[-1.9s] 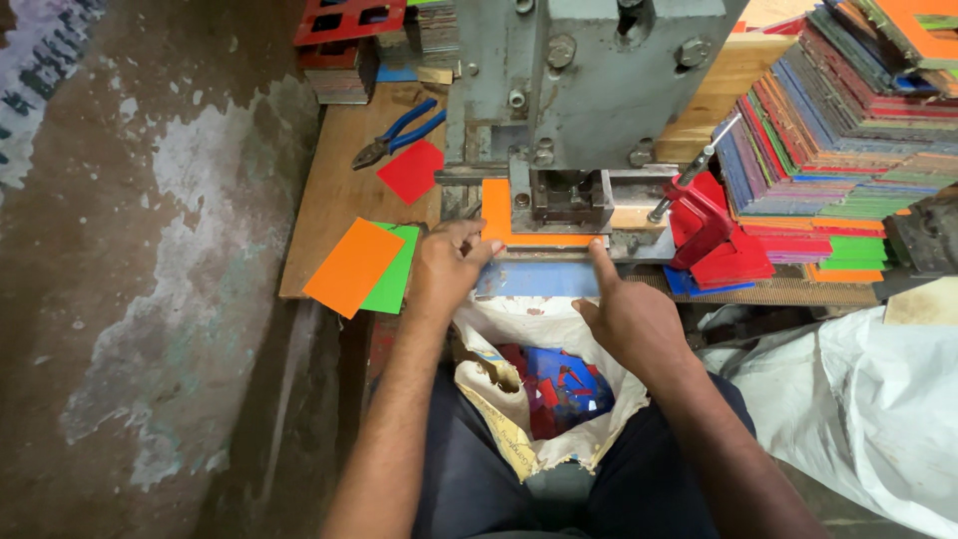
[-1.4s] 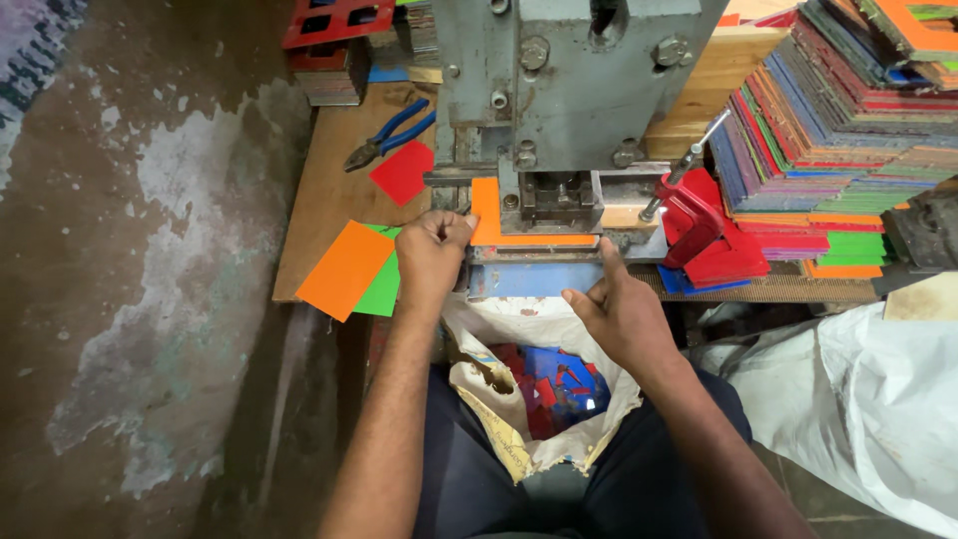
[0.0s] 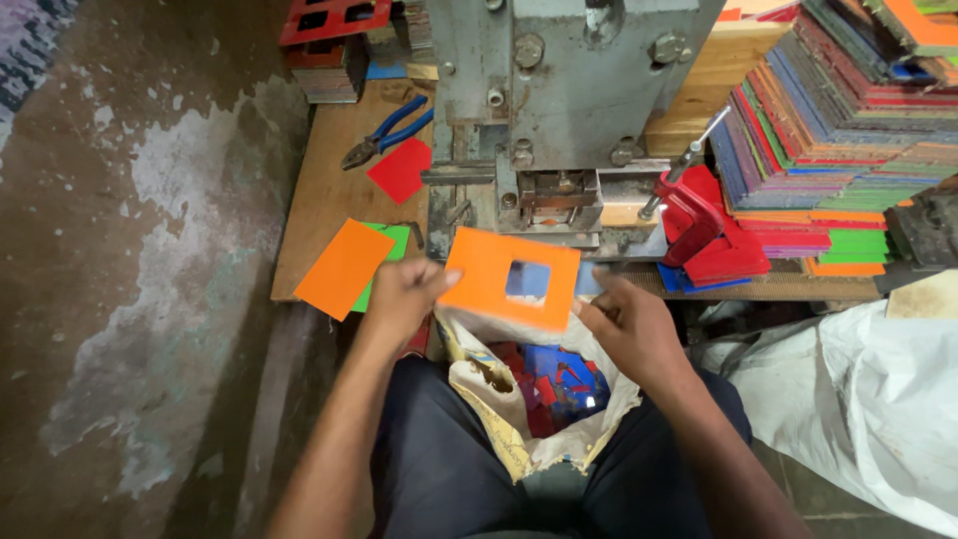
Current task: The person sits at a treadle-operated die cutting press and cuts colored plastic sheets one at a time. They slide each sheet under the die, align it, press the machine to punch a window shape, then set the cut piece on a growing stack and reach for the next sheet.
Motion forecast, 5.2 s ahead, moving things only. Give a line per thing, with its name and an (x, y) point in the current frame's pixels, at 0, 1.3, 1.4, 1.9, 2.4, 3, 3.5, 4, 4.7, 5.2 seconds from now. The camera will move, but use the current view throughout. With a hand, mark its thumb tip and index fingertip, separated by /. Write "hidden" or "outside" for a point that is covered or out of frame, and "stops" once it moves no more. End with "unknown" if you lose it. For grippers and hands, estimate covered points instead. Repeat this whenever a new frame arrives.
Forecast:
orange plastic sheet: (506, 279) (749, 291) (742, 283) (713, 242) stops
orange plastic sheet: (343, 268) (351, 261) (352, 262) (353, 260) (381, 247) (441, 232) (442, 221) (444, 219) stops
left hand: (456, 272)/(444, 292) (368, 313)/(325, 260) (370, 315)/(331, 264) (356, 307)/(320, 264) (364, 300)/(334, 236) (415, 273)/(417, 208) (418, 262)/(410, 189) (414, 254)/(396, 229) stops
right hand: (578, 309)/(597, 272) (787, 339)/(781, 344) (775, 325)/(770, 330) (742, 296)/(737, 295) (621, 360)/(623, 350) (494, 308)/(500, 247) (505, 300)/(513, 245) stops

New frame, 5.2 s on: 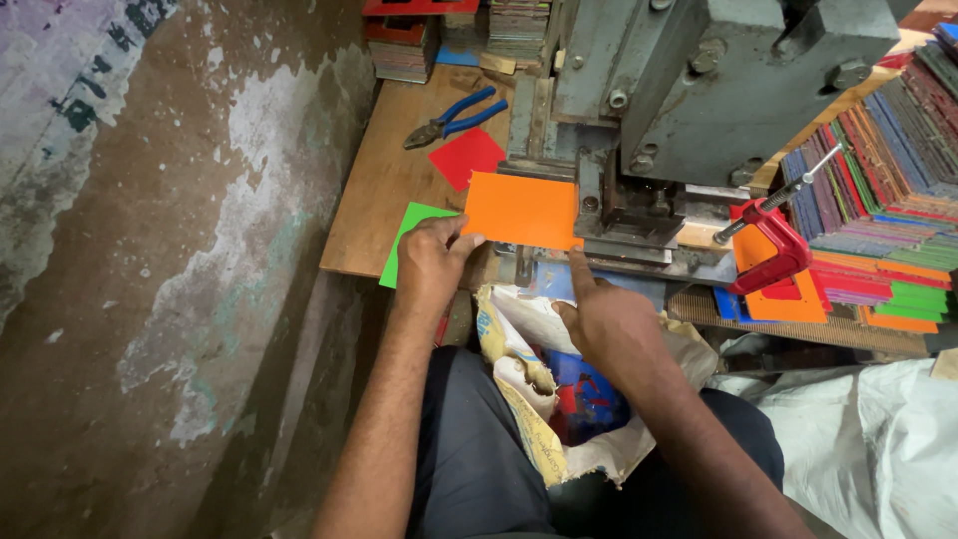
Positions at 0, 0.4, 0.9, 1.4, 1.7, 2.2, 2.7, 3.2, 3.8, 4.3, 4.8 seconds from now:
orange plastic sheet: (522, 211) (526, 211) (566, 226) (578, 234) (578, 235) (579, 235) (580, 233) (584, 232) (583, 232) (578, 251) (588, 334)
left hand: (477, 238)/(462, 218) (476, 239)/(467, 220) (536, 243)/(531, 226) (557, 243)/(547, 231) (559, 245)/(547, 232) (558, 245)/(547, 229) (556, 245)/(542, 226) (544, 226)/(528, 220) (555, 225)/(536, 234) (524, 252)/(516, 261) (509, 336)/(505, 334)
right hand: (559, 310)/(582, 249) (563, 308)/(590, 248) (615, 306)/(651, 254) (622, 312)/(667, 256) (614, 310)/(662, 257) (613, 310)/(662, 256) (619, 312)/(673, 256) (623, 316)/(678, 260) (624, 315)/(679, 261) (632, 327)/(670, 281) (635, 363)/(630, 373)

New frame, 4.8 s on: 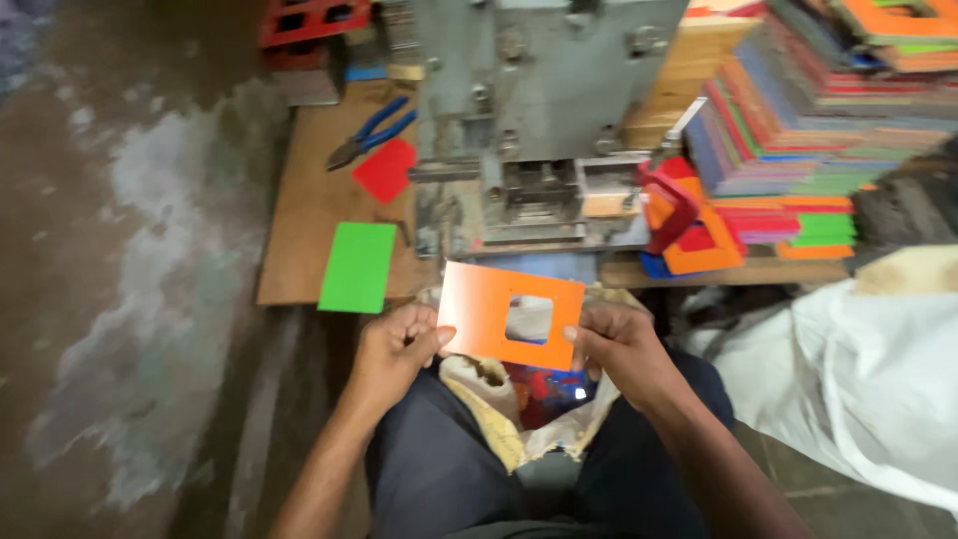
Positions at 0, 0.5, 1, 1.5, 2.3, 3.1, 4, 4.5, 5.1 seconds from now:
orange plastic sheet: (509, 316) (771, 298) (711, 254) (696, 232) stops
green plastic sheet: (358, 266) (359, 257) (357, 259) (345, 258) (438, 221) (437, 208) stops
left hand: (447, 333)/(444, 332) (393, 309)/(337, 272) (383, 311)/(332, 274) (353, 320)/(308, 267) (400, 271)/(410, 208) (392, 237)/(384, 223) (389, 242)/(388, 222) (387, 240)/(387, 221) (397, 246)/(396, 222)
right hand: (571, 335)/(570, 345) (812, 356)/(799, 359) (746, 298)/(735, 297) (649, 339)/(649, 346) (493, 297)/(498, 237) (489, 291)/(497, 235) (489, 289)/(498, 230) (488, 289)/(499, 228) (497, 289)/(509, 231)

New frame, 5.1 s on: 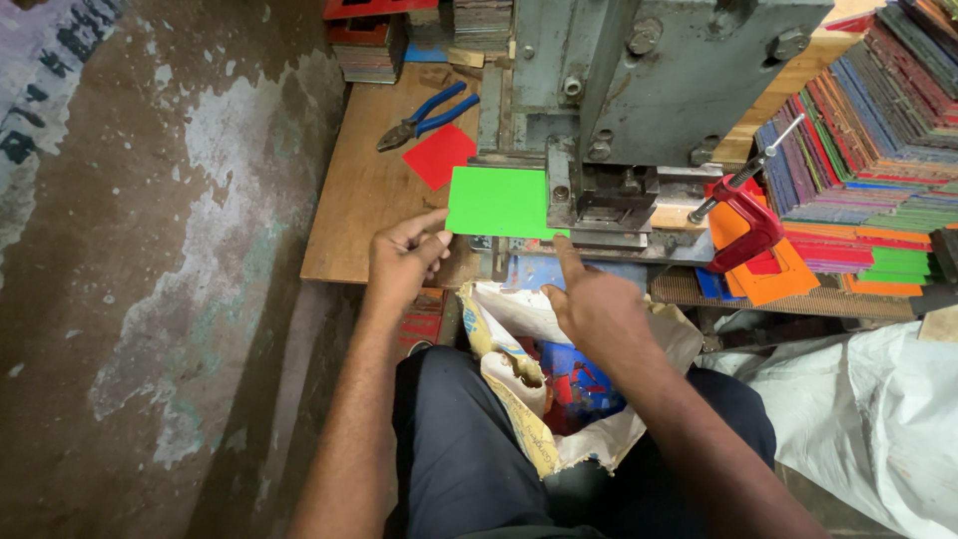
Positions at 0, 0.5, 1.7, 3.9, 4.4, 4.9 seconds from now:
green plastic sheet: (500, 202) (548, 222) (551, 221) (548, 221) (489, 275) (575, 369)
left hand: (447, 237)/(448, 213) (519, 275)/(513, 219) (517, 279)/(512, 219) (519, 227)/(516, 246) (425, 296)/(425, 307) (481, 371)/(486, 377)
right hand: (548, 292)/(566, 234) (605, 298)/(637, 240) (719, 220)/(738, 205) unknown

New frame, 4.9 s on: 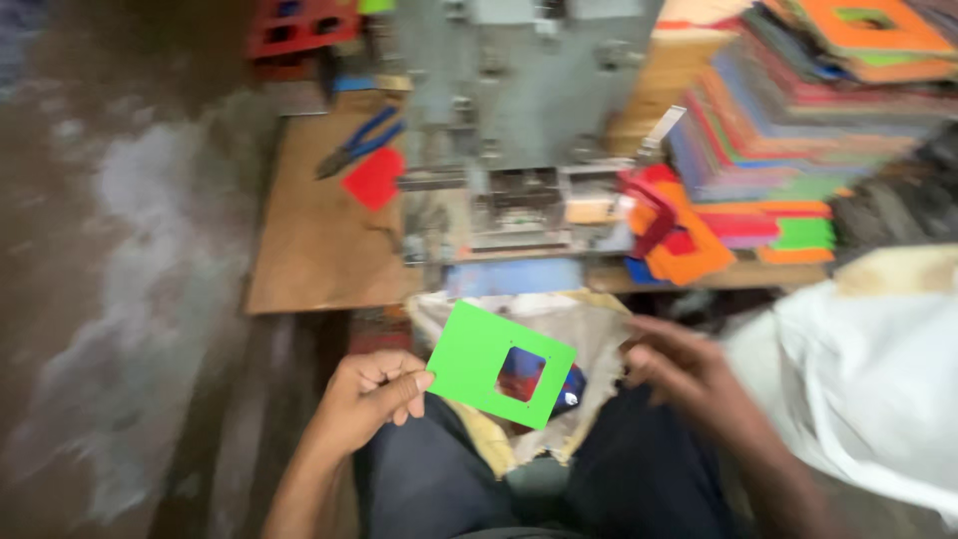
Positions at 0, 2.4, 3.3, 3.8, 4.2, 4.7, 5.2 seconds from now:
green plastic sheet: (500, 364) (730, 233) stops
left hand: (423, 379)/(430, 385) (518, 403)/(519, 393) (575, 107)/(619, 95) (614, 95)/(620, 86) (561, 125)/(611, 82) (554, 128)/(621, 75) (569, 98)/(610, 75)
right hand: (653, 355)/(638, 332) (678, 156)/(675, 133) (595, 117)/(645, 93) (603, 107)/(649, 83) (594, 110)/(647, 86) (589, 111)/(649, 90) (586, 113)/(649, 91)

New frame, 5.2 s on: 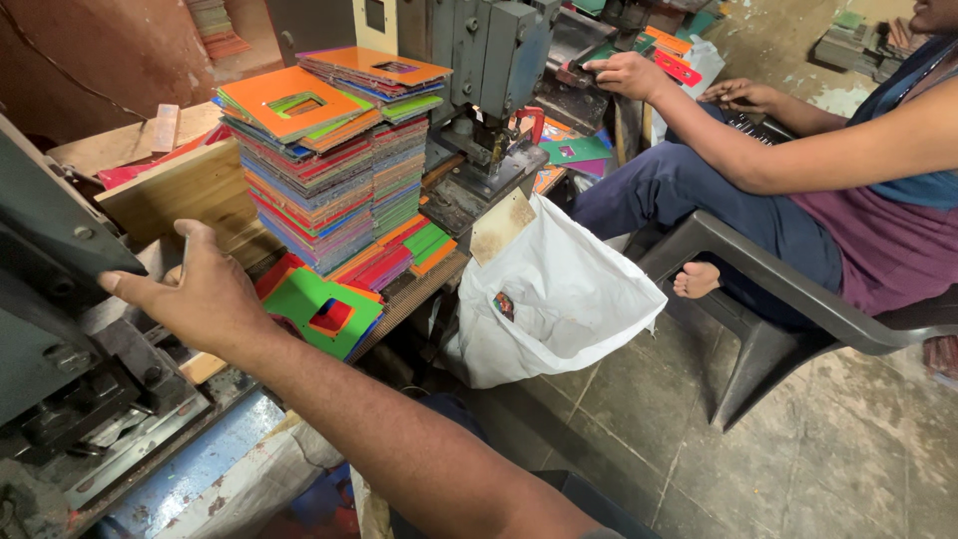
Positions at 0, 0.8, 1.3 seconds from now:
left hand: (110, 269)/(151, 221) (279, 389)/(244, 366) (273, 374)/(227, 345)
right hand: (111, 288)/(191, 223) (146, 291)/(139, 250) (133, 305)/(136, 255)

